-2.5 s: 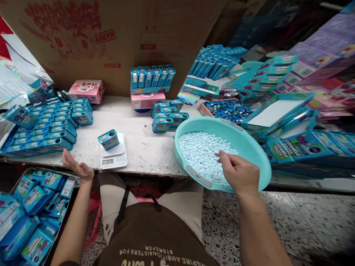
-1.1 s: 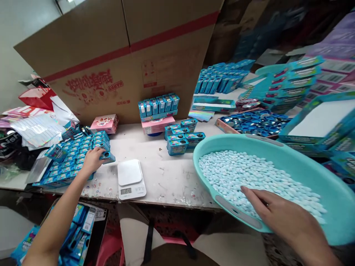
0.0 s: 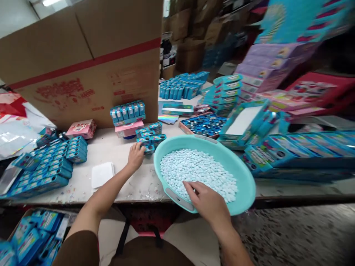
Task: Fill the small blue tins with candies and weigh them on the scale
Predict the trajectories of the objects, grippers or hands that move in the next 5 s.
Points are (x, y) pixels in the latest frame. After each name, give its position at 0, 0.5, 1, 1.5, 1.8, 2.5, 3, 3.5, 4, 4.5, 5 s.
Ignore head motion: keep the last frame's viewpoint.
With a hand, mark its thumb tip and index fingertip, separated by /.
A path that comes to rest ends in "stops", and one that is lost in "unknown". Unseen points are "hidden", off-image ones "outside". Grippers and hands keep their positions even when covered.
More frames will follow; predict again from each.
small blue candy tin: (146, 149) (103, 161) (100, 170) (100, 171) (100, 171) (101, 165) (158, 152) (159, 150) (110, 158) (96, 171) (96, 172)
left hand: (144, 154)/(146, 150) (100, 166)/(99, 157) (98, 176)/(92, 162) (74, 189)/(83, 190) (75, 190)/(84, 190) (103, 169)/(97, 166) (157, 156)/(159, 147) (161, 156)/(160, 145) (112, 162)/(107, 156) (97, 174)/(92, 170) (77, 187)/(74, 184)

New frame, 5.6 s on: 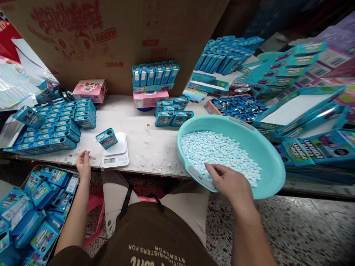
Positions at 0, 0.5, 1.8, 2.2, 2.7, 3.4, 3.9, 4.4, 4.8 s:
small blue candy tin: (106, 138) (123, 125) (169, 125) (112, 133) (108, 138) stops
left hand: (88, 152)/(86, 151) (127, 130)/(120, 123) (176, 131)/(166, 122) (116, 137)/(109, 132) (112, 143)/(106, 137) (91, 156)/(89, 152) (90, 152)/(89, 149) (92, 147)/(92, 147) (92, 147)/(92, 148)
right hand: (206, 165)/(205, 170) (207, 162)/(203, 165) (214, 157)/(208, 162) (209, 162)/(204, 166) (206, 165)/(204, 169) (206, 166)/(205, 171) (196, 168)/(196, 168) (192, 167)/(190, 168) (191, 164)/(190, 165)

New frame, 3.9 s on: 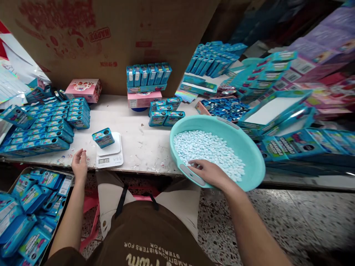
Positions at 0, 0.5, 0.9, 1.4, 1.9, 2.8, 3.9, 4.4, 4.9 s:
left hand: (83, 152)/(82, 150) (86, 148)/(86, 147) (85, 148)/(86, 148) (85, 148)/(86, 149) (85, 151)/(87, 152) (87, 152)/(89, 153) (86, 152)/(89, 153) (85, 150)/(88, 150) (85, 149)/(87, 150)
right hand: (187, 166)/(187, 165) (184, 165)/(181, 165) (182, 162)/(182, 163) (188, 147)/(189, 146) (108, 125)/(111, 124) (108, 137)/(106, 136) (108, 133)/(106, 132) (118, 125)/(116, 125) (107, 130)/(103, 128)

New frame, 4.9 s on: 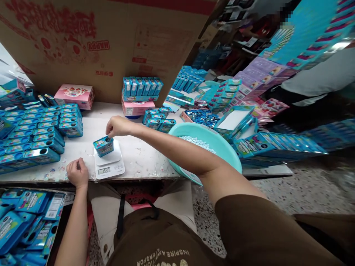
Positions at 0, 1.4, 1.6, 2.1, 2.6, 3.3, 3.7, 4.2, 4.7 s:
small blue candy tin: (104, 146) (104, 146) (104, 146) (104, 146) (104, 146) (104, 146) (103, 145) (70, 134) (69, 133)
left hand: (81, 159)/(83, 161) (79, 146)/(78, 144) (83, 142)/(82, 141) (88, 146)/(87, 145) (82, 152)/(81, 151) (87, 156)/(86, 150) (105, 148)/(105, 138) (70, 139)/(72, 132) (150, 124)/(147, 111)
right hand: (111, 137)/(106, 135) (193, 163)/(188, 163) (197, 166)/(190, 166) (191, 168)/(189, 170) (190, 165)/(190, 169) (193, 164)/(192, 168) (191, 166)/(192, 170) (191, 163)/(190, 167) (193, 161)/(189, 163)

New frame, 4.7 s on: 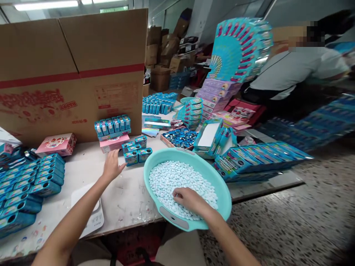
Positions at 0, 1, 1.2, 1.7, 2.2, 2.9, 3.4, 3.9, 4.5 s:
small blue candy tin: (131, 158) (78, 196) (79, 196) (80, 197) (80, 197) (138, 172) (156, 166) (150, 164) (75, 197)
left hand: (125, 162)/(120, 150) (79, 200)/(73, 193) (82, 201)/(71, 190) (41, 233)/(53, 230) (47, 229)/(57, 226) (134, 177)/(136, 167) (149, 169)/(156, 162) (150, 171)/(147, 161) (83, 200)/(75, 193)
right hand: (176, 197)/(173, 199) (175, 207)/(176, 210) (175, 208)/(176, 211) (175, 208)/(177, 213) (174, 208)/(177, 212) (184, 183)/(181, 185) (194, 184)/(189, 186) (192, 187)/(188, 190) (185, 196)/(184, 198)

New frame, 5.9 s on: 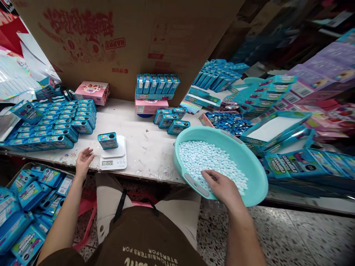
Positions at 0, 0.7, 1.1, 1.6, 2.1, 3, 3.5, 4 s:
small blue candy tin: (108, 140) (108, 140) (108, 140) (108, 140) (108, 140) (108, 140) (102, 139) (82, 129)
left hand: (94, 155)/(90, 149) (90, 144)/(88, 141) (90, 145)/(90, 142) (90, 147)/(90, 147) (90, 149)/(90, 149) (89, 135)/(89, 128) (100, 139)/(103, 131) (81, 133)/(82, 125)
right hand: (202, 172)/(201, 175) (191, 172)/(190, 173) (196, 168)/(191, 167) (136, 132)/(134, 133) (112, 137)/(108, 137) (207, 169)/(204, 171) (208, 173)/(204, 173) unknown

